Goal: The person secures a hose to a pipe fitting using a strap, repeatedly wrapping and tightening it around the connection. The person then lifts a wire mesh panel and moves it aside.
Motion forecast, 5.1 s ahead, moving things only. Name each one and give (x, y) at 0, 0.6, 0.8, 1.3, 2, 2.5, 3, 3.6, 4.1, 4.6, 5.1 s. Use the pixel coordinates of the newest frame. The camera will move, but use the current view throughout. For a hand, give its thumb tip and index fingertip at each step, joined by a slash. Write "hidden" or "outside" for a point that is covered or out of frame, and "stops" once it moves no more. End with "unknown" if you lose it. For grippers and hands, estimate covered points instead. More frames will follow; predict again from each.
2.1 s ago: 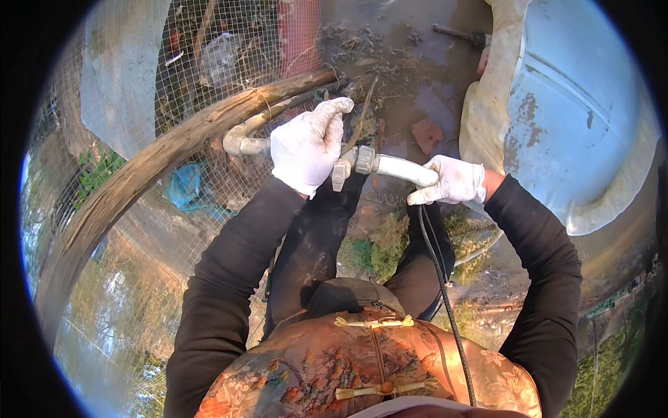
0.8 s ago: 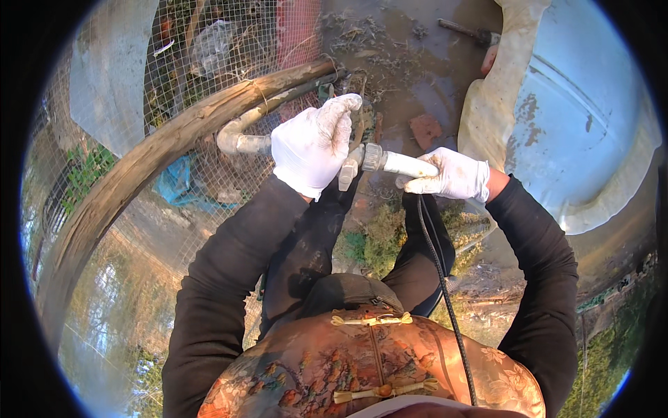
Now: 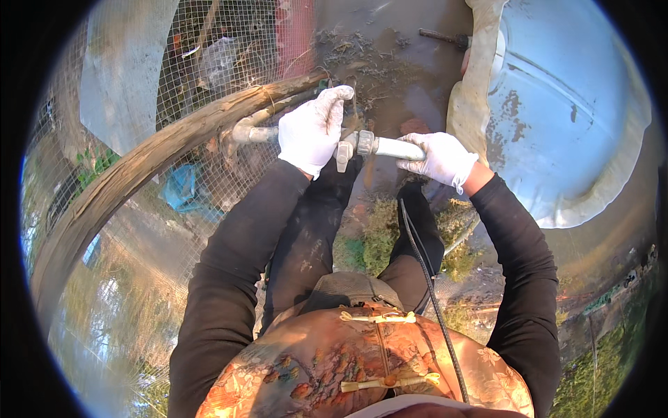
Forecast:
white hose: (405, 150) (414, 138) (418, 140) (487, 179) stops
dark rubber strap: (355, 110) (359, 107) (359, 107) (347, 114) (352, 123) (377, 121) (387, 101) (382, 145) (399, 109) (392, 169) (408, 167)
left hand: (341, 102)/(348, 92) (267, 66)/(280, 52) (230, 61)/(250, 43) (278, 115)/(274, 98) (341, 138)/(351, 108) (339, 139)/(349, 105) (362, 109)/(364, 96) (392, 113)/(386, 114) (395, 131)/(388, 129) (383, 144)/(385, 125) (383, 141)/(390, 122)
right hand: (401, 166)/(400, 144) (407, 158)/(410, 123) (410, 151)/(413, 115) (369, 115)/(357, 103) (382, 128)/(368, 115) (419, 120)/(403, 109) (413, 86)/(410, 83) (396, 168)/(391, 164) (385, 137)/(379, 134) (391, 183)/(393, 178) (444, 139)/(436, 176)

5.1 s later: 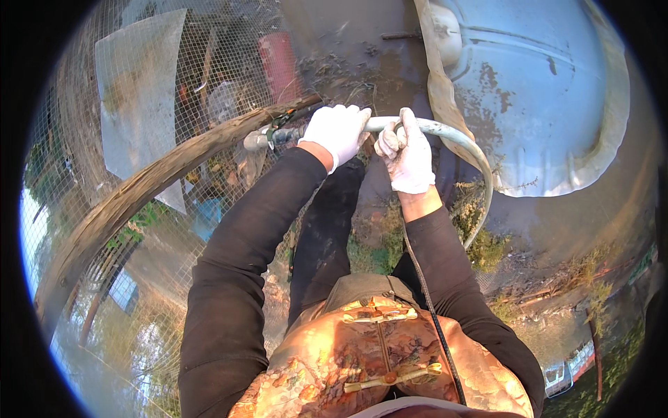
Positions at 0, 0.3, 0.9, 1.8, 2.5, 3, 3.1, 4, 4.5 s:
dark rubber strap: (380, 142) (368, 134) (375, 112) (371, 76) (379, 107) (387, 116) (388, 126) (400, 127) (382, 114)
left hand: (362, 132)/(365, 115) (362, 131)/(364, 122) (363, 134)/(358, 119) (362, 133)/(363, 124) (363, 133)/(360, 125) (365, 132)/(363, 121) (365, 134)/(366, 121) (372, 128)/(370, 118) (369, 124)/(369, 96)
right hand: (405, 110)/(408, 144) (377, 107)/(374, 133) (336, 61)/(341, 77) outside (370, 132)/(376, 137) (388, 132)/(378, 131) (390, 139)/(386, 146) (409, 150)/(414, 162) (378, 148)/(373, 146)

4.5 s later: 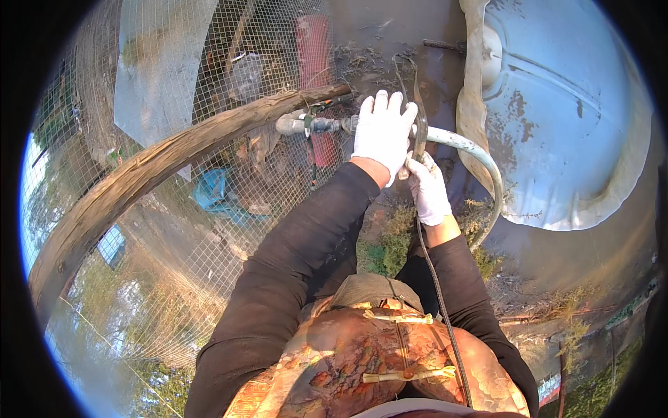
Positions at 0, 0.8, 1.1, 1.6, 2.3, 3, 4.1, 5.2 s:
dark rubber strap: (421, 125) (419, 127) (416, 134) (419, 129) (419, 131) (417, 132) (417, 127) (353, 154)
left hand: (405, 133)/(412, 105) (355, 139)/(360, 135) (342, 150)/(346, 149) (335, 144)/(339, 147) (335, 149)/(339, 148) (336, 150)/(339, 160) (337, 150)/(341, 160) (338, 170)/(338, 164)
right hand: (410, 158)/(405, 154) (398, 156)/(395, 155) (398, 154)/(395, 152) (405, 154)/(401, 154) (375, 165)/(376, 160) (347, 154)/(346, 146) (349, 152)/(347, 144) (370, 149)/(368, 142)

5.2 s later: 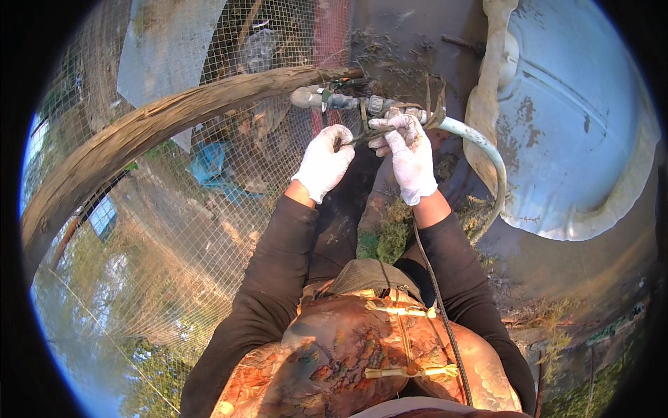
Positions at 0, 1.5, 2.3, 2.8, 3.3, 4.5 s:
dark rubber strap: (367, 135) (367, 149) (386, 181) (408, 189) (402, 177) (403, 153)
left hand: (350, 150)/(350, 143) (318, 114)/(323, 118) (327, 116)/(330, 120) (334, 128)/(328, 126) (339, 102)/(343, 108) (300, 95)/(313, 99)
right hand: (387, 131)/(385, 124) (381, 162)/(380, 149) (388, 268)/(407, 264) (438, 302)/(461, 292) (411, 251)/(427, 254) (403, 186)/(402, 176)

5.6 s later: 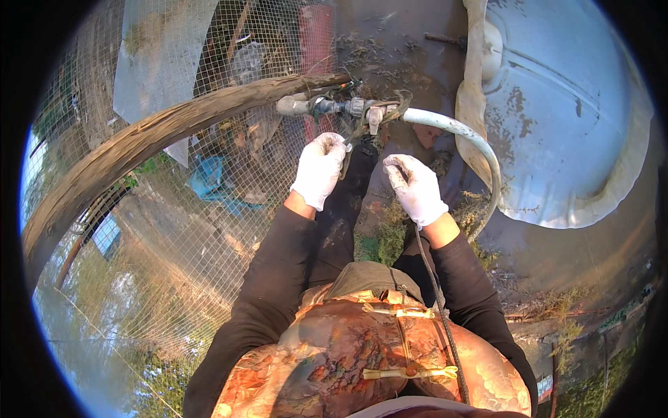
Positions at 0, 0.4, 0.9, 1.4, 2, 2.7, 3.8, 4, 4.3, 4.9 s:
dark rubber strap: (357, 136) (358, 142) (400, 108) (382, 142) (475, 162) (445, 62) (476, 98) (412, 86) (464, 85) (463, 87)
left hand: (343, 144)/(346, 144) (353, 159)/(354, 160) (355, 134)/(360, 135) (363, 139)/(365, 141) (363, 136)/(357, 136) (361, 128)/(347, 109) (401, 105)/(395, 102) (401, 108)/(398, 104) (401, 126)/(402, 114) (398, 127)/(411, 100)
right hand: (388, 170)/(386, 163) (362, 142)/(360, 138) (358, 153)/(362, 146) (400, 136)/(389, 137) (540, 137)/(539, 135) (497, 73)/(496, 59) (416, 120)/(411, 112) (412, 85)/(410, 77) (396, 97)/(395, 92) (393, 107)/(392, 102)

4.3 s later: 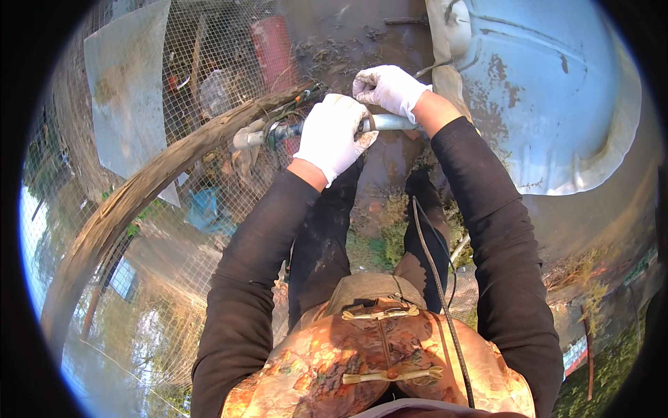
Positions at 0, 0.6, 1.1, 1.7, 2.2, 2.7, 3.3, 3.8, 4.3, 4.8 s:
dark rubber strap: (430, 68) (432, 69) (413, 73) (375, 147) (436, 88) (443, 93) (440, 96) (383, 104) (411, 101) (431, 69)
left hand: (368, 131)/(365, 118) (366, 132)/(372, 100) (362, 130)/(370, 107) (360, 129)/(367, 106) (360, 122)/(353, 112) (356, 118)/(347, 119) (358, 116)/(351, 116) (352, 126)/(341, 99) (355, 130)/(361, 107) (358, 125)/(362, 109)
right hand: (359, 99)/(357, 93) (360, 109)/(359, 103) (396, 133)/(387, 128) (371, 167)/(377, 161) (415, 95)/(408, 120) (410, 112)/(401, 141) (374, 109)/(367, 134) (323, 53)/(328, 74) (372, 69)/(380, 74) (459, 67)/(451, 52)

